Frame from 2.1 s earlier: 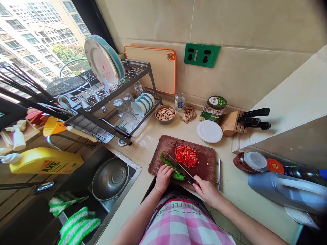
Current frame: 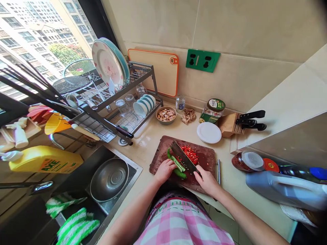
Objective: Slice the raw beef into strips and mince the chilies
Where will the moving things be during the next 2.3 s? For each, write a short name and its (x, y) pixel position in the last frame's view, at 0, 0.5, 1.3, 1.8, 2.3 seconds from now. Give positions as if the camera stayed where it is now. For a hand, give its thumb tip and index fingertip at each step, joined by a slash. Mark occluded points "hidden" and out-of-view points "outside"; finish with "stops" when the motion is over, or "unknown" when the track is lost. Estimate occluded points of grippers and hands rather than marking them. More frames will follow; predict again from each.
black-handled kitchen knife: (187, 161) (188, 165) (180, 163) (176, 163) (181, 161)
short thick green chili: (179, 174) (179, 174) (168, 159) (163, 161) (157, 177)
left hand: (174, 168)/(178, 169) (172, 163)/(175, 162) (164, 157)/(169, 157) (163, 159)/(169, 158) (160, 172)/(167, 168)
right hand: (195, 173)/(194, 173) (196, 179)/(195, 180) (190, 176)/(190, 179) (184, 177)/(184, 178) (188, 175)/(188, 175)

